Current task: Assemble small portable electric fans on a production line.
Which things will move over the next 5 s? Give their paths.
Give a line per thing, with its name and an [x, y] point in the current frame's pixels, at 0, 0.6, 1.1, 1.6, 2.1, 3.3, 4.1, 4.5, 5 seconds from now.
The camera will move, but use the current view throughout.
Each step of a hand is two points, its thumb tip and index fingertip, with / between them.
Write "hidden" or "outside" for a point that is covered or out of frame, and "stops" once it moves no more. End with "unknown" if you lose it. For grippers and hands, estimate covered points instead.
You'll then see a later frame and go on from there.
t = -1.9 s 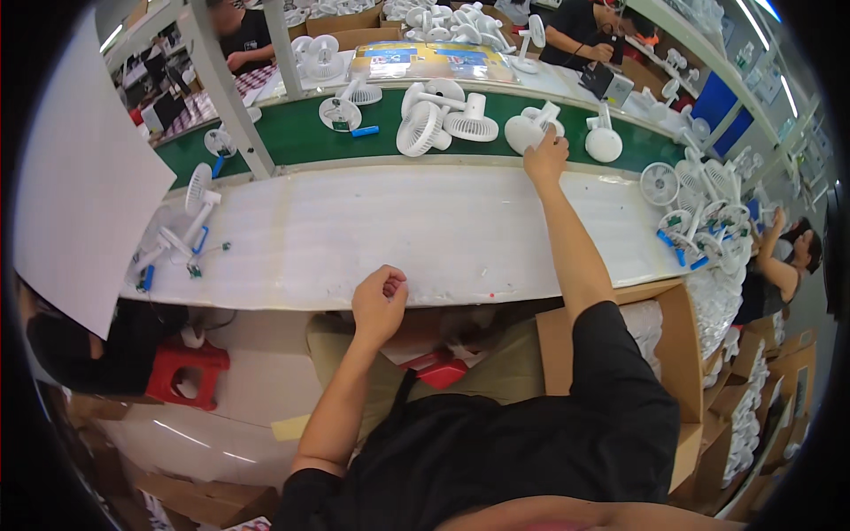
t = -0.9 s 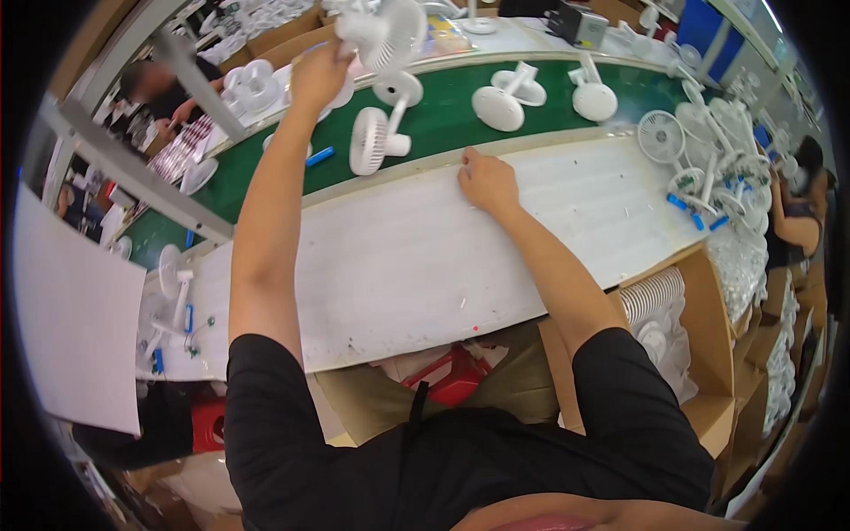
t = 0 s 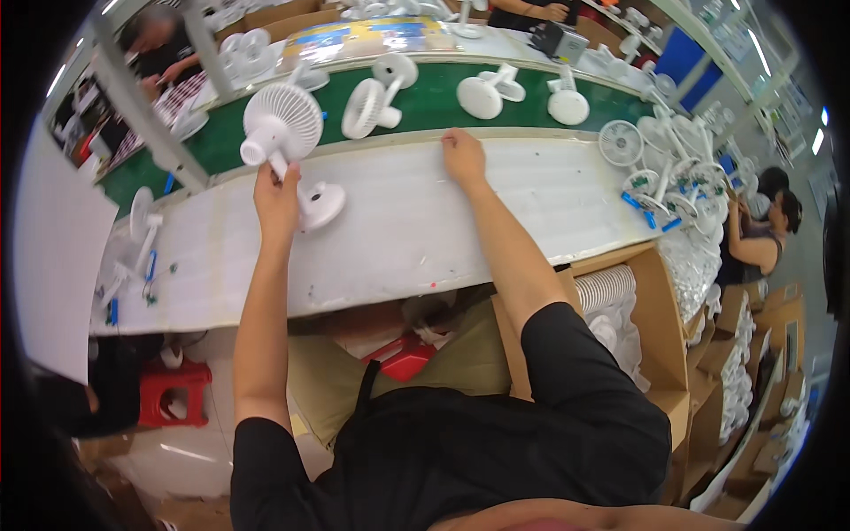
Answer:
white portable fan: [288, 149] [295, 162] [288, 180] [334, 170] [215, 420] [289, 430] [132, 446] [131, 432] [126, 434]
white portable fan: [376, 100] [384, 91] [384, 85] [465, 141] [339, 313] [320, 428] [147, 419] [149, 407] [138, 401]
left hand: [292, 168]/[291, 163] [316, 185]/[313, 185] [313, 200]/[312, 198] [342, 215]/[332, 214] [234, 433]/[234, 430] [329, 458]/[322, 439] [120, 436]/[127, 431] [112, 429]/[117, 421] [108, 423]/[107, 413]
right hand: [449, 146]/[447, 145] [385, 104]/[402, 89] [388, 93]/[407, 85] [519, 146]/[505, 134] [412, 298]/[392, 277] [261, 350]/[255, 350] [290, 290]/[283, 291] stops

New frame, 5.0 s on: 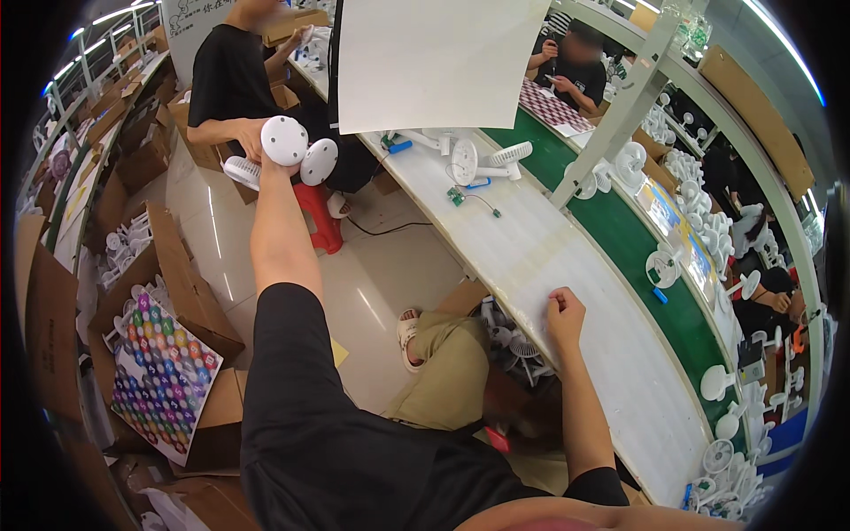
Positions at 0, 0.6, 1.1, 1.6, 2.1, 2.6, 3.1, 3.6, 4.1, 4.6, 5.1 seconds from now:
white portable fan: [268, 150] [256, 91] hidden hidden hidden hidden hidden hidden hidden hidden hidden
white portable fan: [315, 161] [297, 109] hidden hidden hidden hidden hidden hidden hidden hidden hidden
white fan with open base and battery: [587, 179] [587, 179] [587, 179] [615, 177] [609, 173] [633, 200] [587, 196] [615, 242] [582, 261] stops
white portable fan with round base: [665, 265] [665, 265] [665, 265] [665, 265] [665, 265] [665, 265] [674, 257] [674, 317] [648, 344] stops
blue cylindrical battery: [660, 295] [660, 295] [660, 295] [660, 295] [660, 295] [660, 295] [661, 281] [636, 343] [612, 384] stops
left hand: [277, 125]/[284, 122] [266, 70]/[282, 80] [516, 312]/[521, 309] [602, 182]/[609, 177] [593, 174]/[595, 170] [622, 180]/[621, 180] [561, 168]/[567, 171] [578, 228]/[597, 226] [588, 219]/[587, 189] [541, 198]/[541, 176] [491, 255]/[498, 232]
right hand: [554, 304]/[550, 299] [555, 303]/[551, 299] [551, 278]/[546, 274] [627, 288]/[627, 274] [633, 276]/[632, 268] [664, 260]/[673, 255] [673, 268]/[672, 269] [646, 329]/[642, 330] [630, 503]/[628, 503] [593, 506]/[605, 507] [547, 529]/[565, 528]

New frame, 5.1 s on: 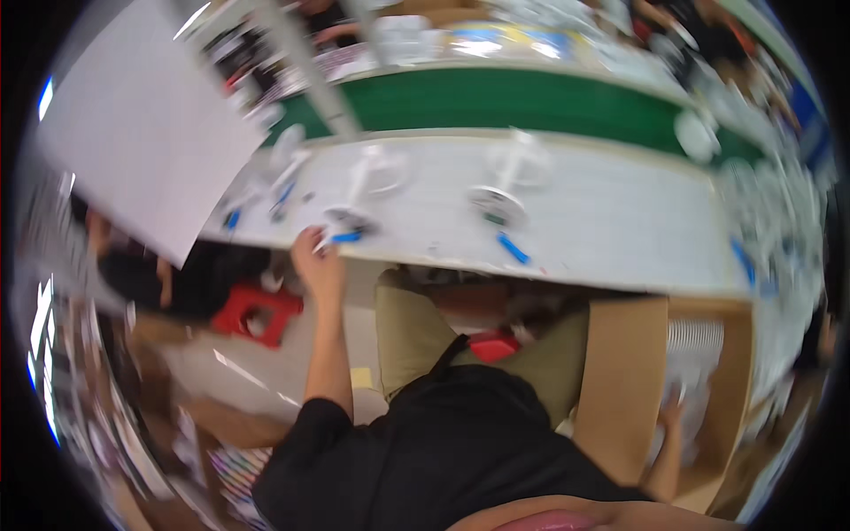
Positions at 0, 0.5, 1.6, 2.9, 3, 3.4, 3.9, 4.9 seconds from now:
white portable fan with round base: [509, 179] [509, 179] [509, 179] [513, 189] [507, 190] [487, 229] [481, 220] [484, 213]
stack of white base covers: hidden hidden [699, 420] [670, 225] [677, 223] stops
blue cylindrical battery: [513, 248] [513, 248] [513, 248] [513, 248] [502, 255] [473, 286] [461, 284] [481, 271]
left hand: [331, 245]/[318, 228] [367, 273]/[361, 258] [358, 270]/[355, 259] [481, 207]/[490, 199] [478, 208]/[488, 199] [462, 229]/[462, 222] [480, 234]/[473, 222] [471, 211]/[464, 207]
right hand: [653, 400]/[673, 386] [691, 294]/[704, 274] [694, 406]/[709, 399] [652, 281]/[652, 255] [606, 253]/[614, 224] [502, 241]/[513, 226] [480, 233]/[481, 214] [494, 203]/[487, 191]

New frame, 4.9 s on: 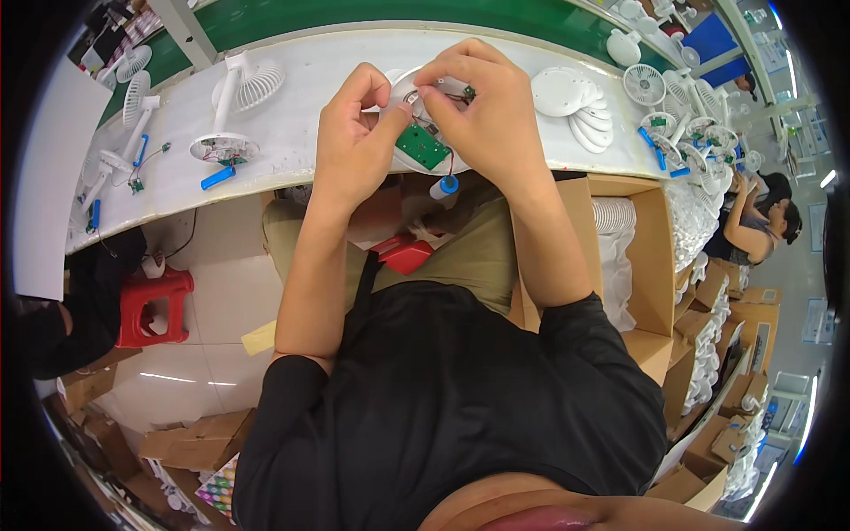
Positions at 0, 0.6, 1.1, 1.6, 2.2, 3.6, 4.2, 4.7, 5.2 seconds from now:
white portable fan with round base: [422, 113] [511, 93] [511, 84] [493, 71] [479, 96] [477, 56] [436, 81] [442, 96] [493, 93]
round white base cover: [556, 92] [556, 92] [556, 92] [556, 92] [556, 92] [553, 80] [545, 125] [431, 123] [451, 146]
blue cylindrical battery: [445, 187] [554, 148] [526, 157] [532, 130] [501, 174] [502, 52] [445, 79] hidden hidden
left hand: [399, 114]/[390, 111] [458, 87]/[465, 77] [449, 85]/[455, 79] [437, 82]/[444, 73] [428, 111]/[438, 99] [415, 66]/[415, 57] [375, 99]/[360, 65] [372, 128]/[354, 92] [440, 143]/[408, 105]
right hand: [434, 99]/[424, 84] [546, 122]/[555, 106] [527, 168]/[516, 132] [515, 119]/[517, 84] [509, 170]/[501, 135] [571, 93]/[583, 85] [573, 119]/[590, 98] [477, 111]/[491, 74] [490, 137]/[509, 95]

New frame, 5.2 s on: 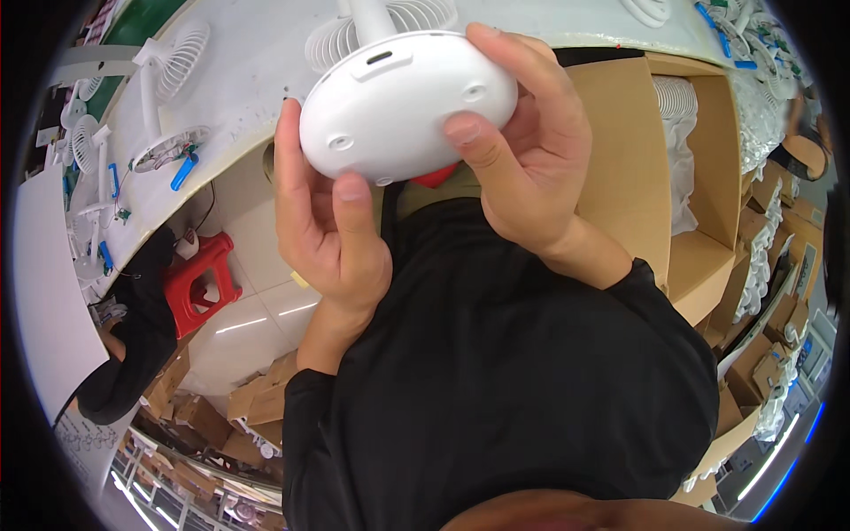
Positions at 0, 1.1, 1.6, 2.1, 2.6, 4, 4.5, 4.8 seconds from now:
white portable fan with round base: [396, 77] [387, 132] [530, 183] [358, 235] [362, 263] outside outside outside
round white base cover: [408, 113] [393, 210] [433, 272] [288, 291] [296, 346] hidden hidden hidden
left hand: [353, 173]/[298, 110] [263, 171]/[336, 145] [342, 178]/[407, 187] [210, 226]/[252, 223] [198, 323]/[274, 306] [376, 34]/[387, 33] outside outside
right hand: [439, 133]/[455, 43] [394, 222]/[390, 169] [479, 273]/[416, 140] [342, 297]/[308, 190] [332, 339]/[288, 212] [450, 3]/outside outside outside

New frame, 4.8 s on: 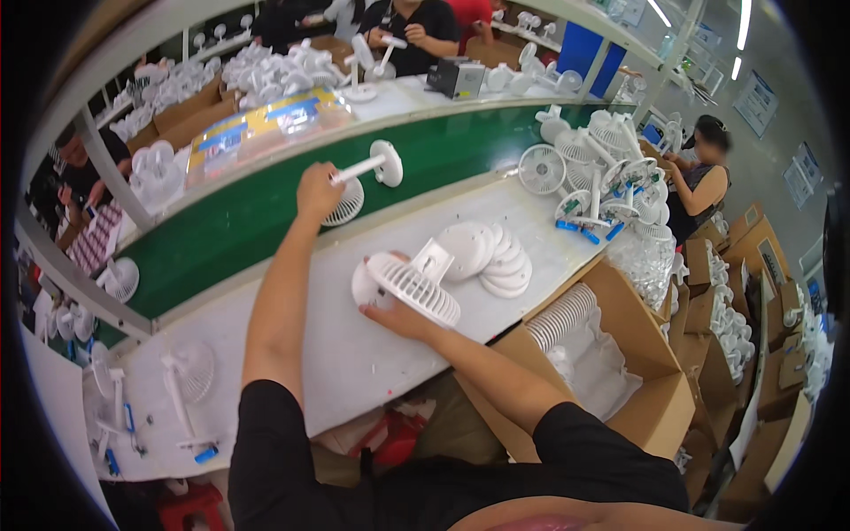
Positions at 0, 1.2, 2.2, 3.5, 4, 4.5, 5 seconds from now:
white portable fan with round base: [405, 283] [418, 284] [431, 279] [469, 260] [468, 265] stops
white portable fan: [352, 179] [267, 412] [304, 418] hidden hidden hidden hidden
left hand: [337, 186]/[334, 178] [253, 408]/[239, 401] [310, 405]/[287, 403] unknown
right hand: [371, 306]/[373, 267] [381, 305]/[388, 263] [385, 311]/[392, 267] [435, 294]/[431, 255] [435, 298]/[430, 261] stops

